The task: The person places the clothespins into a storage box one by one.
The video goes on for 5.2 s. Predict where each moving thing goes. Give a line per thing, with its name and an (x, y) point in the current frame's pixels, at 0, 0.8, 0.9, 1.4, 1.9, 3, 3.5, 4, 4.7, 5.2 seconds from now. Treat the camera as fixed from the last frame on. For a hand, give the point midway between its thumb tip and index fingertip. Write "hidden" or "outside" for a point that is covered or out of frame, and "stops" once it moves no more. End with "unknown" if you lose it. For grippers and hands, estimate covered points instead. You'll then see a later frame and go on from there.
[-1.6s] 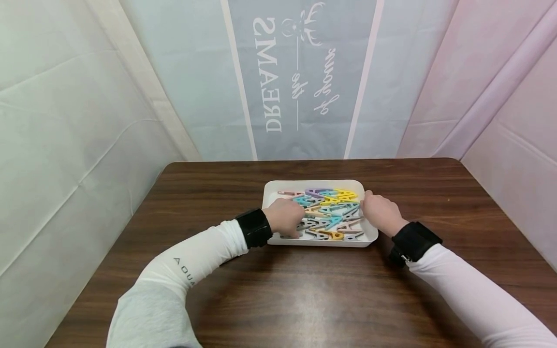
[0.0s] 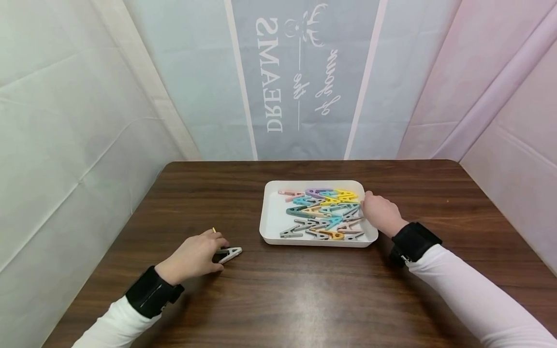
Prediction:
gray clothespin: (230, 254) (228, 258) (229, 257) (236, 241) (263, 214) (289, 203) (290, 205) (285, 208) stops
left hand: (226, 260) (226, 263) (226, 263) (236, 248) (262, 219) (285, 206) (290, 209) (280, 196) (220, 212) (209, 231)

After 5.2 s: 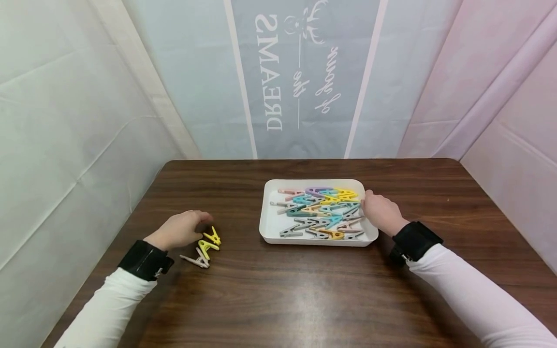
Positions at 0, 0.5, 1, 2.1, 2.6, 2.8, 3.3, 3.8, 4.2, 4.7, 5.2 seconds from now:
bright yellow clothespin: (213, 237) (214, 237) (214, 235) (252, 196) (278, 190) (281, 191) (283, 193) (284, 196) (285, 197) (278, 198) (278, 198)
left hand: (208, 230) (212, 233) (212, 235) (250, 203) (277, 192) (277, 192) (280, 191) (281, 191) (283, 194) (278, 190) (251, 189)

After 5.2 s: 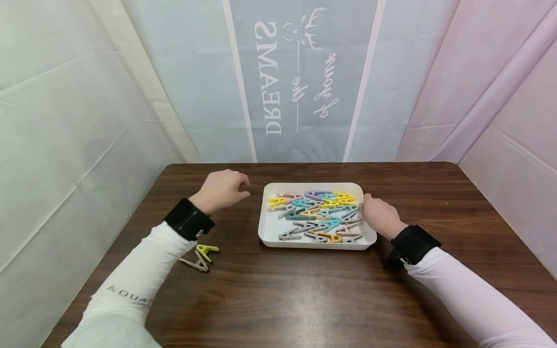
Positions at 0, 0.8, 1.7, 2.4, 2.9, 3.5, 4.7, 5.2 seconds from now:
lemon yellow clothespin: (205, 251) (205, 251) (210, 247) (222, 232) (254, 208) (283, 211) (275, 220) (276, 220)
left hand: (250, 192) (213, 249) (218, 252) (230, 236) (263, 212) (287, 216) (287, 216) (244, 201)

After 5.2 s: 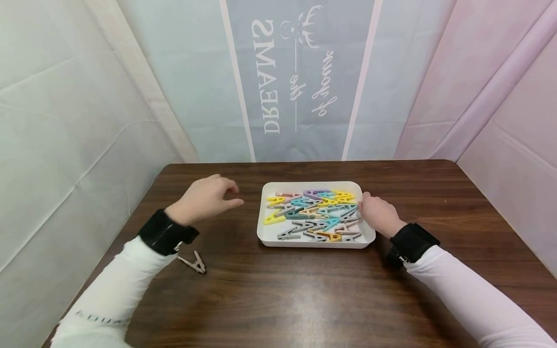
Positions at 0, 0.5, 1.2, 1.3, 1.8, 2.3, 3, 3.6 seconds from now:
beige clothespin: (196, 263) (196, 263) (196, 265) (195, 265) (195, 265) (205, 245) (252, 217) (277, 223)
left hand: (242, 201) (197, 253) (191, 264) (190, 266) (189, 270) (199, 251) (250, 223) (273, 228)

